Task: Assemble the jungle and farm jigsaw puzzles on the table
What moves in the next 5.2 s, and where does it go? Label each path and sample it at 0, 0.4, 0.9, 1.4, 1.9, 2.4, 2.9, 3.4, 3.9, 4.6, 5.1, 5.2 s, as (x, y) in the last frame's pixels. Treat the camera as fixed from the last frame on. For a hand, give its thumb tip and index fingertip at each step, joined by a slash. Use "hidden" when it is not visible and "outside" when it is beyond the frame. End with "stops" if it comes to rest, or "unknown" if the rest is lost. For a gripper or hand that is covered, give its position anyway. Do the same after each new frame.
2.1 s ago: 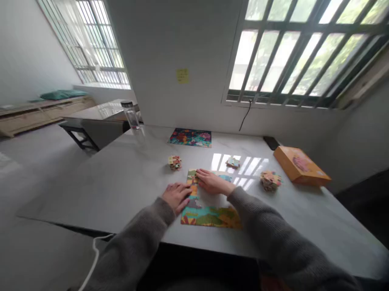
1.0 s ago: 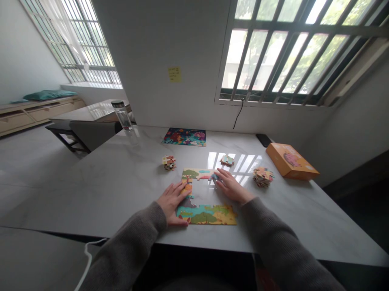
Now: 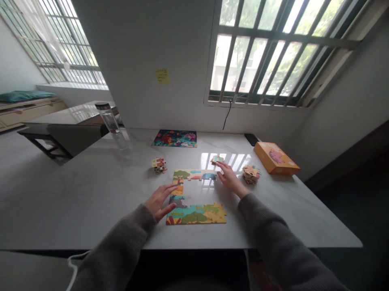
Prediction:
teal and green puzzle piece: (218, 159) (216, 159) (212, 160) (198, 171) (192, 180) (222, 174) stops
left hand: (175, 204)/(178, 188) (173, 200)/(177, 189) (172, 196)/(176, 189) (194, 169)/(192, 166) (194, 173)/(194, 173) (189, 180)/(192, 176) (189, 184)/(192, 179) (189, 183)/(192, 179) (189, 184)/(193, 179) (183, 178)/(186, 173) (182, 176)/(183, 173) (181, 174)/(183, 172)
right hand: (218, 172)/(214, 164) (219, 163)/(217, 160) (215, 166)/(214, 155) (198, 181)/(198, 162) (197, 185)/(191, 181) (224, 179)/(219, 174) (225, 179)/(219, 177) (227, 180)/(219, 177) (218, 182)/(214, 176) (227, 176)/(222, 171) (224, 179)/(221, 177) (224, 179)/(221, 177)

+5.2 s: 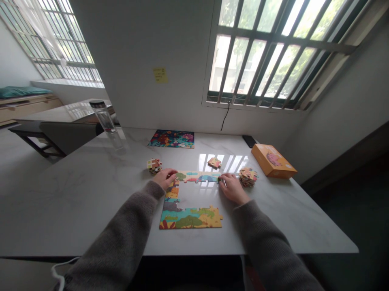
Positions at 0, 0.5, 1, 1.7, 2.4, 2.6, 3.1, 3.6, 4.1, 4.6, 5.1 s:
red and yellow corner puzzle piece: (214, 162) (214, 162) (213, 163) (187, 175) (191, 177) (190, 178) (188, 178) (190, 176) (195, 182) (221, 212) (226, 218)
left hand: (176, 175)/(178, 174) (178, 179)/(180, 176) (180, 179)/(184, 176) (187, 177)/(182, 174) (189, 178)/(190, 170) (190, 179)/(189, 172) (189, 177)/(188, 172) (188, 179)/(189, 167) (192, 188)/(193, 172) (200, 202)/(204, 201) (219, 232)/(224, 220)
right hand: (221, 181)/(218, 179) (217, 170)/(215, 166) (215, 167)/(216, 162) (196, 180)/(192, 167) (197, 175)/(194, 171) (196, 175)/(193, 171) (192, 186)/(191, 171) (194, 185)/(194, 169) (200, 190)/(198, 177) (228, 218)/(221, 210) (232, 224)/(225, 219)

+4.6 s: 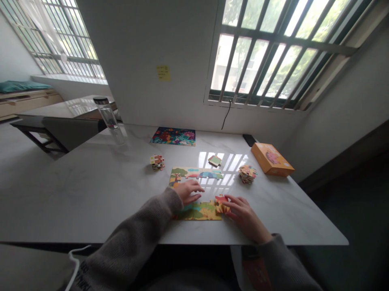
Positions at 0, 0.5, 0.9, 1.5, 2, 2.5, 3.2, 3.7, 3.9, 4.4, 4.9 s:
red and yellow corner puzzle piece: (222, 204) (227, 210) (229, 210) (230, 210) (228, 209) (222, 209) stops
green corner puzzle piece: (215, 160) (215, 160) (215, 160) (215, 160) (215, 160) (215, 160) (214, 160) (200, 162) (192, 170) (192, 176) (189, 177)
left hand: (201, 196)/(205, 195) (219, 224)/(224, 213) (220, 228)/(225, 216) (195, 219)/(201, 207) (193, 219)/(199, 207) (186, 179)/(190, 179) (183, 178)/(188, 179) (185, 172)/(186, 171) (187, 173)/(186, 174) (187, 176)/(189, 172) (185, 174)/(185, 166)
right hand: (228, 211)/(221, 204) (232, 217)/(225, 213) (231, 218)/(224, 214) (231, 218)/(224, 214) (228, 220)/(221, 213) (218, 168)/(215, 165) (214, 164)/(216, 159) (201, 169)/(201, 158) (193, 178)/(191, 163) (193, 180)/(192, 170) (193, 178)/(197, 182)

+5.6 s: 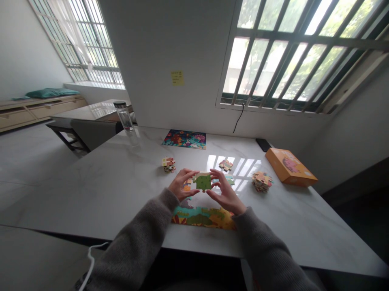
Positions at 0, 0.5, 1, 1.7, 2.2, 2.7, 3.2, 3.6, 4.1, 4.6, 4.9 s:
green corner puzzle piece: (203, 182) (204, 183) (233, 176) (239, 180) (239, 180) (240, 180) stops
brown and green edge puzzle piece: (226, 165) (226, 165) (226, 165) (226, 165) (226, 165) (226, 165) (225, 165) (215, 168) (203, 179) stops
left hand: (199, 190)/(200, 173) (200, 192)/(201, 174) (197, 189)/(201, 180) (197, 197)/(199, 183) (196, 195)/(199, 183) (195, 193)/(198, 183) (194, 193)/(198, 183) (196, 181)/(197, 176) (199, 179)/(199, 172) (201, 183)/(199, 172) (198, 180)/(197, 170)
right hand: (207, 191)/(209, 172) (209, 192)/(208, 174) (235, 182)/(233, 171) (245, 187)/(237, 178) (234, 187)/(232, 181) (230, 175)/(227, 168) (225, 168)/(228, 163) (216, 174)/(217, 162) (203, 188)/(208, 167) (210, 178)/(208, 172) (206, 182)/(206, 170)

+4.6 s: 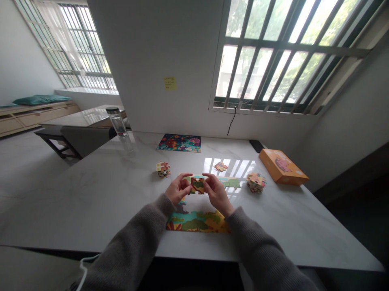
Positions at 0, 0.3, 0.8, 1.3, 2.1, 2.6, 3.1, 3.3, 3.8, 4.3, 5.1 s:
brown and green edge puzzle piece: (198, 185) (196, 185) (195, 183) (195, 186) (196, 185) (194, 186) (197, 182) (197, 183) (201, 183) (234, 204) (237, 214)
left hand: (195, 187)/(193, 176) (192, 184)/(191, 174) (195, 194)/(194, 175) (189, 189)/(190, 173) (192, 183)/(192, 177) (192, 182)/(189, 183) (190, 190)/(193, 178) (191, 191)/(194, 181) (190, 192)/(193, 180) (192, 193)/(196, 192) (193, 193)/(196, 194)
right hand: (204, 182)/(202, 176) (200, 185)/(200, 174) (200, 185)/(200, 172) (199, 186)/(204, 185) (199, 186)/(199, 173) (197, 195)/(193, 181) (201, 190)/(199, 178) (201, 191)/(198, 180) (205, 190)/(203, 179) (240, 212)/(235, 205) (244, 223)/(239, 212)

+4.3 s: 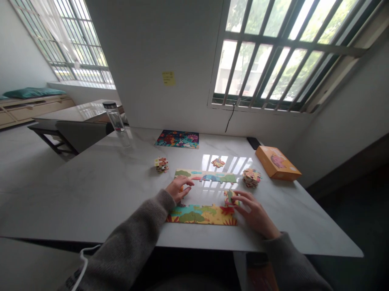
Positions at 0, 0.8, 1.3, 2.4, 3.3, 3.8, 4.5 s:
brown and green edge puzzle piece: (230, 198) (233, 207) (198, 192) (199, 185) (233, 190) stops
left hand: (190, 188)/(194, 187) (192, 187)/(194, 188) (193, 186)/(195, 179) (198, 191)/(192, 182) (198, 191)/(202, 189) (223, 186)/(231, 184) (225, 191)/(232, 188)
right hand: (236, 206)/(232, 199) (239, 215)/(235, 205) (203, 200)/(199, 187) (205, 193)/(202, 179) (239, 197)/(236, 190) (239, 194)/(236, 188) (239, 193)/(234, 187)

